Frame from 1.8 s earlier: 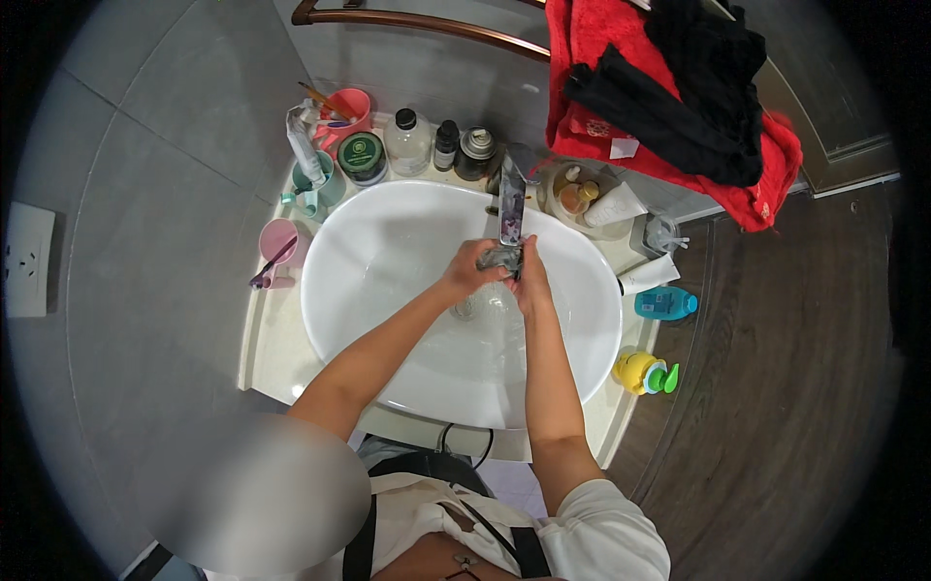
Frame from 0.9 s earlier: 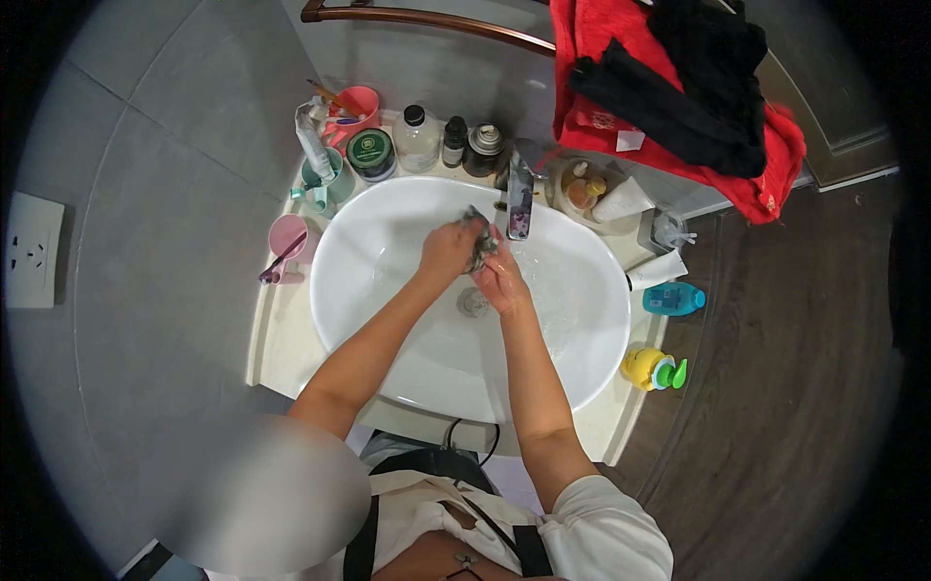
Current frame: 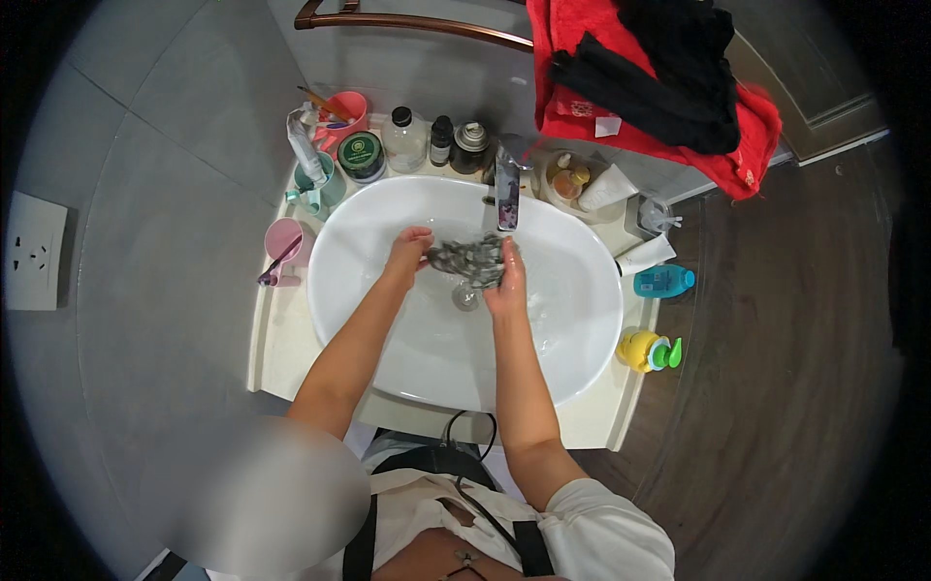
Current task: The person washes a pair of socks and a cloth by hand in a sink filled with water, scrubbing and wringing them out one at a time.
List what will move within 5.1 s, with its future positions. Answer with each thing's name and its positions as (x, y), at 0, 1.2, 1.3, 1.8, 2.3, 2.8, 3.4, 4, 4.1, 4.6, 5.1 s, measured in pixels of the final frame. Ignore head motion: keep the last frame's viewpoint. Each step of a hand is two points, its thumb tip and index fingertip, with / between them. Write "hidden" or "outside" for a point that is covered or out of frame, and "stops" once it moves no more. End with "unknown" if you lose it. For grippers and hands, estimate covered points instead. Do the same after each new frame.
grey-green checked cloth: (468, 260) (493, 239) (487, 245) (493, 246) (504, 245) (498, 242) (495, 243) (468, 288) (458, 289) (444, 325) (477, 331)
left hand: (435, 229)/(436, 231) (461, 218)/(465, 220) (467, 220)/(483, 226) (478, 214)/(493, 222) (492, 229)/(497, 240) (486, 219)/(491, 218) (483, 220)/(493, 231) (443, 250)/(455, 257) (422, 251)/(435, 258) (427, 277)/(466, 301) (474, 326)/(497, 326)
right hand: (510, 239)/(495, 239) (500, 249)/(503, 232) (503, 249)/(503, 231) (498, 234)/(499, 235) (520, 223)/(519, 227) (516, 223)/(519, 221) (511, 230)/(502, 235) (491, 262)/(481, 272) (490, 268)/(485, 276) (454, 375)/(433, 352) (493, 312)/(480, 296)

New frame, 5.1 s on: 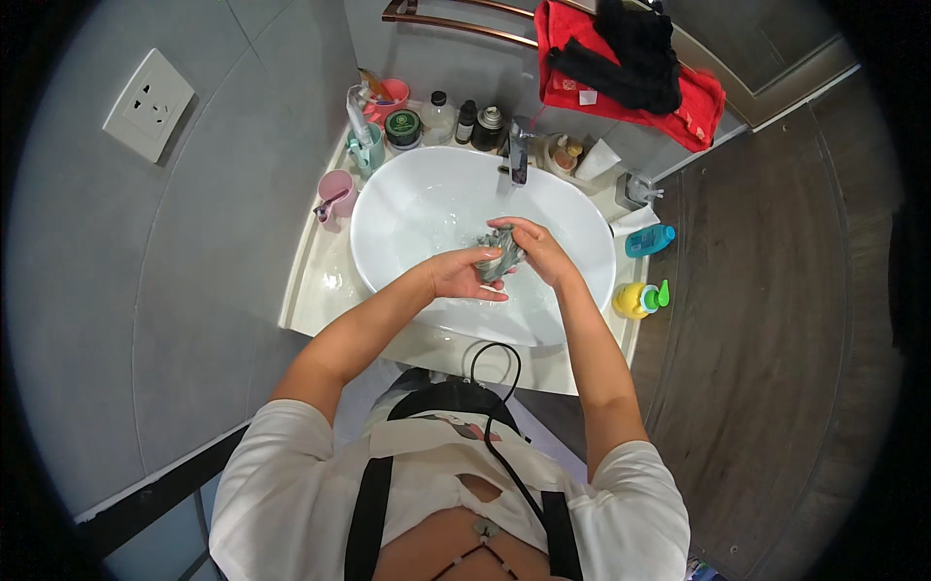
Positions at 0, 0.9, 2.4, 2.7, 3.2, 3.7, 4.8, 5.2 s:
grey-green checked cloth: (498, 253) (514, 253) (495, 133) (511, 37) (506, 58) (490, 47) stops
pair of black socks: (627, 61) (627, 61) (627, 61) (627, 61) (627, 61) (629, 62) (489, 207) (458, 139)
left hand: (495, 248)/(512, 256) (505, 254)/(497, 251) (466, 106)/(458, 119) (480, 5)/outside (488, 58)/(502, 29) (464, 81)/(467, 45) (483, 174)/(472, 161) (440, 91)/(461, 109)
right hand: (511, 233)/(499, 226) (548, 212)/(540, 208) (531, 172)/(538, 161) (517, 71)/(512, 72) (612, 115)/(611, 106) (678, 79)/(686, 84) (555, 187)/(558, 176) (497, 229)/(528, 160)

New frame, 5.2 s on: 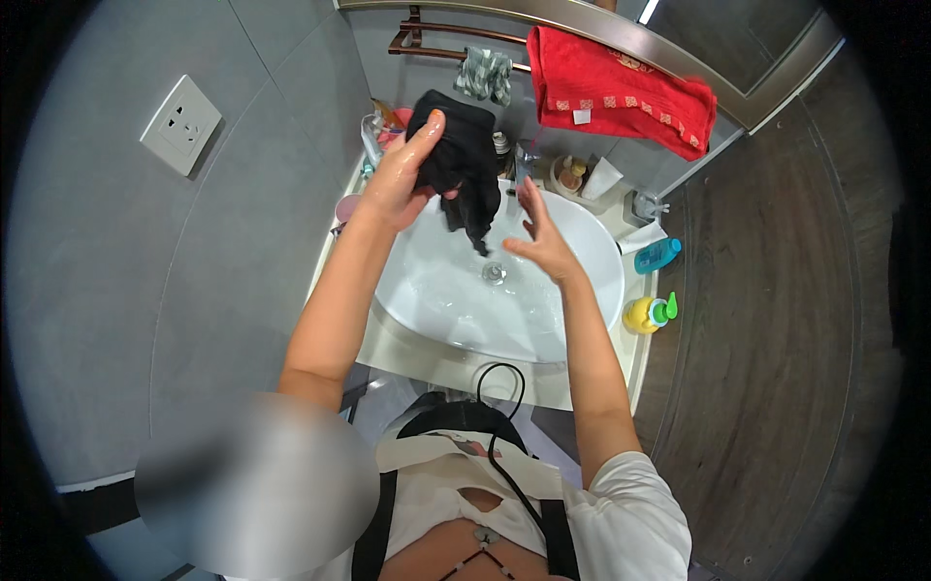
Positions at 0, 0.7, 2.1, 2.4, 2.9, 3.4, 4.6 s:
pair of black socks: (460, 160) (510, 261) (495, 261) (481, 266) (498, 278) (496, 285) (476, 263)
left hand: (437, 116)/(460, 132) (447, 229)/(439, 224) (475, 237)/(502, 247) (473, 244)/(487, 247) (462, 249)/(468, 254) (465, 262)/(478, 265) (460, 236)/(477, 235)
right hand: (502, 245)/(530, 180) (545, 276)/(557, 247) (498, 269)/(508, 244) (482, 259)/(492, 251) (531, 273)/(539, 265) (513, 294)/(523, 279) (524, 240)/(530, 218)

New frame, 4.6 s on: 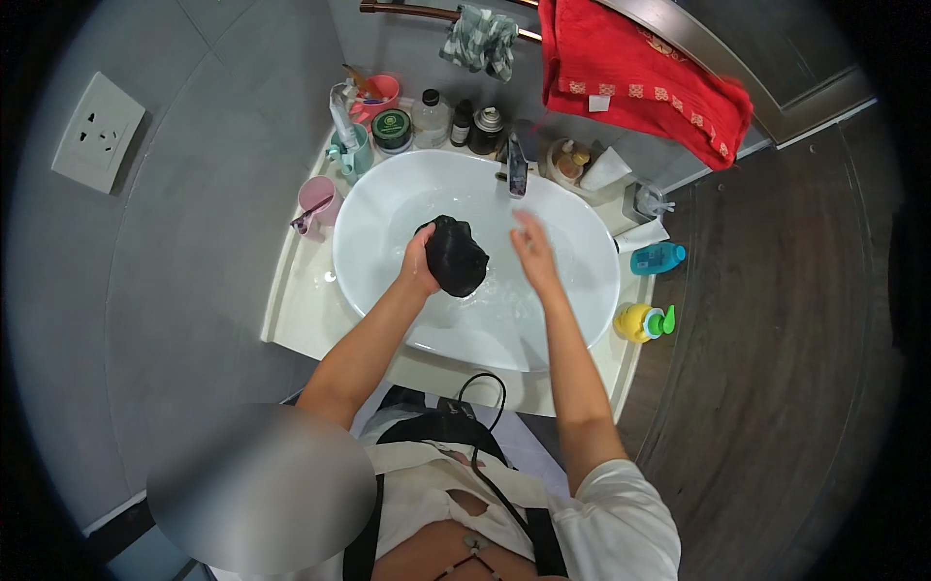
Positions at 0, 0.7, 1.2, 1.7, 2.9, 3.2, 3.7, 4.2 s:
pair of black socks: (455, 257) (467, 266) (478, 280) (455, 272) (462, 272) (434, 267) (462, 278) (446, 266)
left hand: (437, 225)/(457, 225) (437, 243)/(447, 242) (436, 257)/(436, 252) (444, 242)/(467, 254) (430, 245)/(447, 255) (427, 237)/(445, 247) (452, 260)/(459, 259) (409, 246)/(416, 246)
right hand: (511, 234)/(519, 209) (495, 266)/(492, 273) (491, 294)/(503, 284) (451, 288)/(446, 270) (479, 284)/(493, 264) (425, 288)/(437, 266) (483, 240)/(484, 248) (470, 292)/(479, 273)

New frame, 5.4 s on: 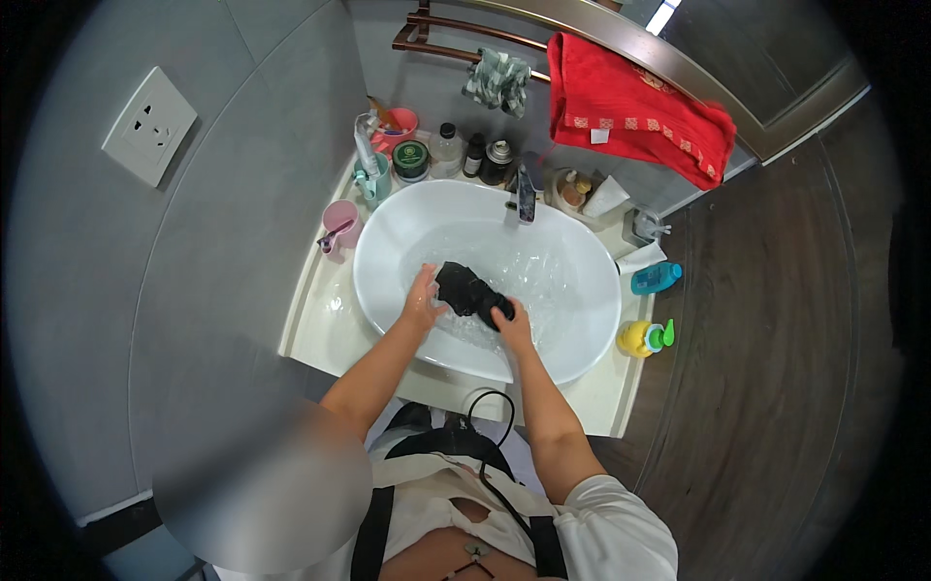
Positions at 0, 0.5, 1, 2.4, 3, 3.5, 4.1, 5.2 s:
pair of black socks: (471, 293) (455, 300) (492, 285) (476, 284) (482, 284) (486, 288) (474, 294) (481, 277)
left hand: (430, 264)/(431, 267) (440, 270)/(464, 290) (497, 303)/(496, 295) (464, 294)/(468, 273) (462, 285)/(472, 271) (473, 307)/(477, 277) (477, 323)/(485, 302) (467, 266)/(474, 260)
right hand: (491, 312)/(502, 299) (460, 328)/(459, 303) (513, 276)/(515, 257) (489, 287)/(490, 275) (487, 295)/(492, 262) (493, 298)/(500, 280) (497, 287)/(496, 282) (479, 297)/(491, 281)

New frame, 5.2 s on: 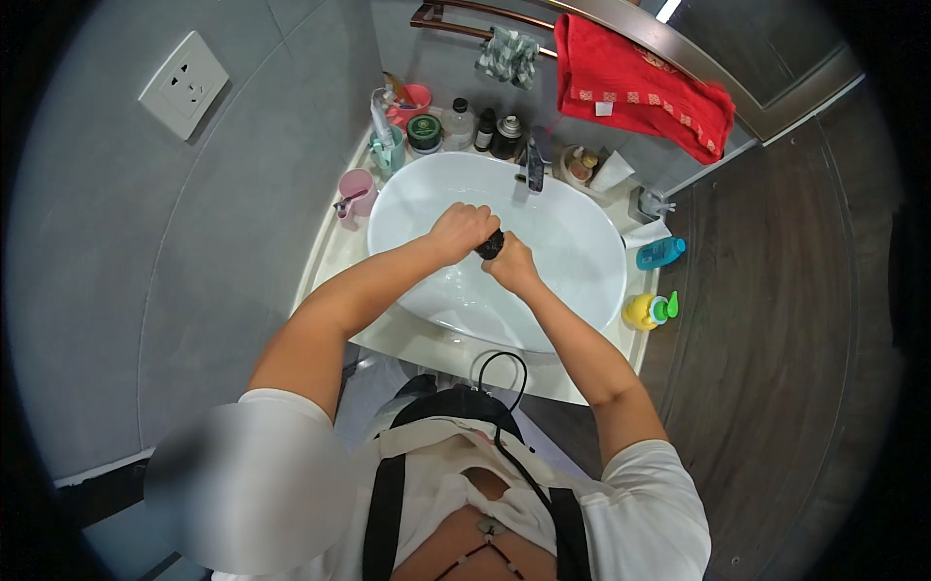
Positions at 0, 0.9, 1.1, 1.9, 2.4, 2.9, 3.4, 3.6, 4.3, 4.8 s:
pair of black socks: (490, 244) (497, 253) (496, 253) (504, 255) (494, 256) (500, 266) (485, 287) (481, 289) (487, 275) (486, 280)
left hand: (477, 233)/(483, 226) (482, 277)/(483, 255) (493, 275)/(489, 266) (493, 287)/(485, 269) (476, 257)/(481, 239) (485, 259)/(487, 248) (470, 285)/(473, 272) (465, 289)/(470, 276) (486, 291)/(482, 269) (487, 309)/(493, 290)
right hand: (488, 263)/(499, 249) (505, 273)/(516, 221) (527, 267)/(518, 236) (517, 252)/(517, 241) (502, 260)/(511, 256) (494, 278)/(507, 268) (475, 306)/(496, 273) (471, 313)/(492, 282) (497, 282)/(501, 266) (501, 267)/(503, 260)

